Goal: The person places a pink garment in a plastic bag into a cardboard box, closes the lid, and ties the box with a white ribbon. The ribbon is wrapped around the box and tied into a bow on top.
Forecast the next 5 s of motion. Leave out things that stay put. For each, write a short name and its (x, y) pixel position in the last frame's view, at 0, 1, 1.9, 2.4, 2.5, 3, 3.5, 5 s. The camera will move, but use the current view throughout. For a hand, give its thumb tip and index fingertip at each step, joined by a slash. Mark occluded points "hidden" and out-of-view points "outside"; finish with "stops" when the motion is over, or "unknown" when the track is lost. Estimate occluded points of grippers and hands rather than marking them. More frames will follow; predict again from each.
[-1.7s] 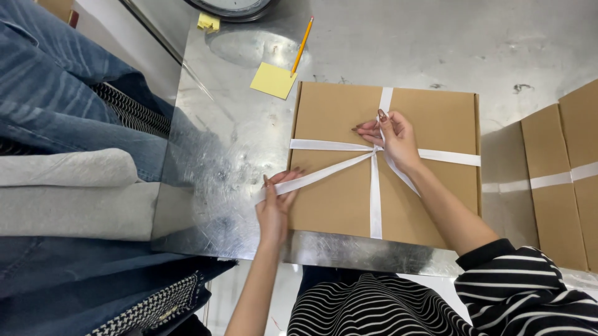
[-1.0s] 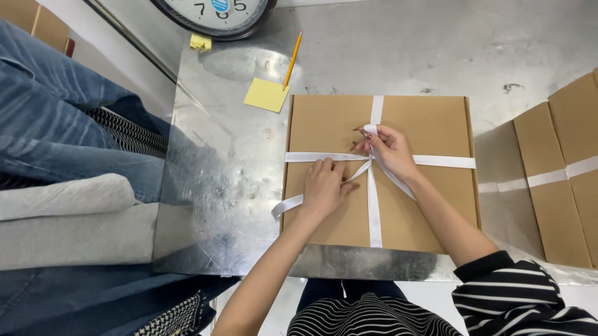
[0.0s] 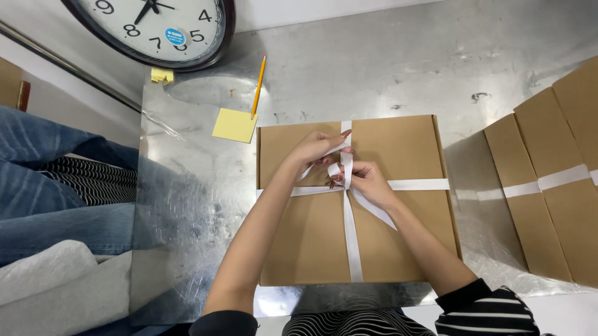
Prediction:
left hand: (349, 136)/(349, 152) (322, 212)/(316, 218) (322, 172)/(326, 177) (329, 179)/(336, 192) (329, 179)/(332, 193) (335, 167)/(340, 163) (338, 165)/(343, 164) (328, 175)/(328, 174)
right hand: (331, 178)/(329, 172) (337, 158)/(338, 156) (342, 168)/(335, 152) (339, 180)/(336, 167) (342, 178)/(338, 168) (350, 177)/(339, 173) (357, 174)/(359, 169) (363, 181)/(361, 177)

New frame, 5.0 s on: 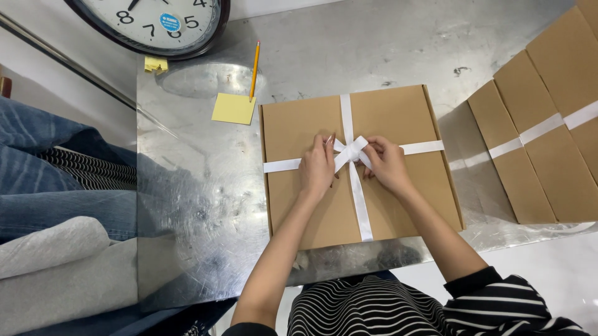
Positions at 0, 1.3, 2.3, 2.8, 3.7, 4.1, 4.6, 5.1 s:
right hand: (364, 148)/(361, 145) (359, 154)/(360, 148) (377, 149)/(373, 142) (361, 154)/(363, 151) (364, 142)/(365, 142) (367, 152)/(365, 147) (381, 150)/(379, 145) (365, 151)/(366, 148)

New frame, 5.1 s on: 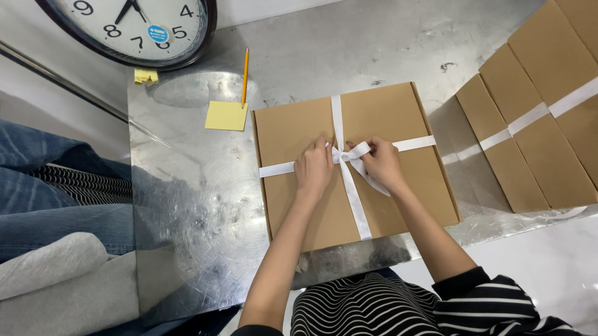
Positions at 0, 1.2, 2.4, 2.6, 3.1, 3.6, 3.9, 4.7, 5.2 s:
left hand: (330, 147)/(326, 149) (322, 155)/(319, 158) (317, 187)/(301, 152) (299, 196)/(286, 167) (329, 176)/(333, 164) (329, 188)/(339, 175) (340, 171)/(330, 173) (325, 156)/(328, 158) (320, 167)/(321, 171)
right hand: (359, 151)/(359, 148) (369, 143)/(370, 143) (379, 140)/(374, 133) (389, 133)/(385, 128) (359, 189)/(365, 182) (343, 159)/(346, 155) (336, 189)/(334, 184) (348, 174)/(354, 177) (367, 162)/(377, 163)

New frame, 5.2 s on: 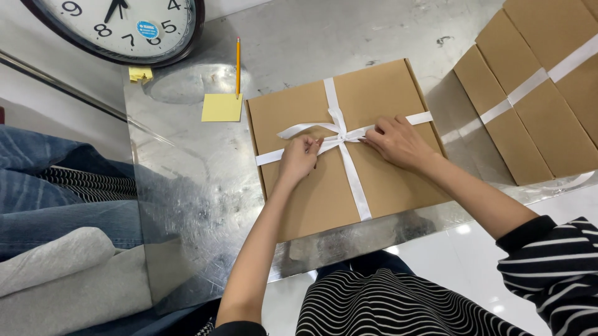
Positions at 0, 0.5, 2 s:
white ribbon: (341, 137) (344, 137) (359, 129)
flat brown cardboard box: (348, 147) (348, 147) (363, 140)
left hand: (318, 146)/(320, 150) (316, 170)/(304, 171) (274, 150)/(268, 152)
right hand: (365, 138)/(375, 138) (368, 154)/(383, 144) (435, 123)/(451, 108)

